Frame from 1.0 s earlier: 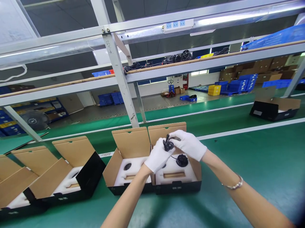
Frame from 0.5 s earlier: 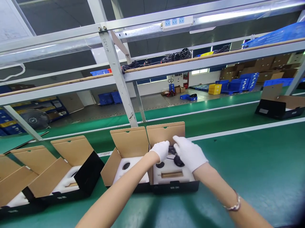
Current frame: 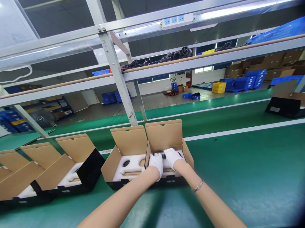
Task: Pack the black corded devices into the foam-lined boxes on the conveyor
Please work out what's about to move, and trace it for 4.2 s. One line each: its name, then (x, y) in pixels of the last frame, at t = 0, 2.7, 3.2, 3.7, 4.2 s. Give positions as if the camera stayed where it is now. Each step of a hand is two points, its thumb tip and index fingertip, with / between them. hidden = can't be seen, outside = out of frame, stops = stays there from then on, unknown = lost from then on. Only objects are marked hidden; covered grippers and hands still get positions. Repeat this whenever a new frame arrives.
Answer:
black round corded device: (167, 156) (202, 121) stops
black round corded device: hidden hidden (229, 209) (216, 212) (212, 209)

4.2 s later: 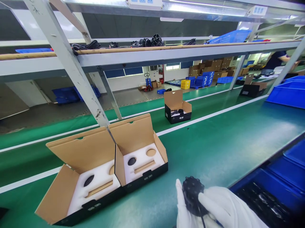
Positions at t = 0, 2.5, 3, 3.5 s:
black round corded device: (193, 194) (163, 211) (146, 142) (149, 155)
left hand: (179, 183)/(187, 183) (149, 197)/(171, 189) unknown
right hand: (210, 221)/(198, 199) (181, 224)/(162, 209) (146, 147)/(145, 140) (149, 153)/(151, 148)

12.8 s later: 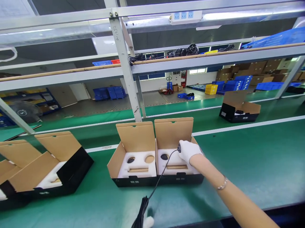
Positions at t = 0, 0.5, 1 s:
black round corded device: (181, 148) (175, 155) (189, 155)
right hand: (183, 151)/(182, 147) (168, 169)/(161, 145) (175, 141)/(177, 138)

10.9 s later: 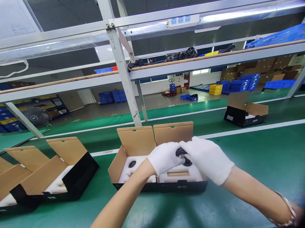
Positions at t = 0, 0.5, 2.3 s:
black round corded device: (186, 160) (175, 148) (181, 157)
left hand: (185, 158)/(183, 151) (171, 136)/(171, 137) (169, 166)/(168, 158)
right hand: (190, 150)/(184, 148) (174, 150)/(176, 151) (178, 165)/(178, 164)

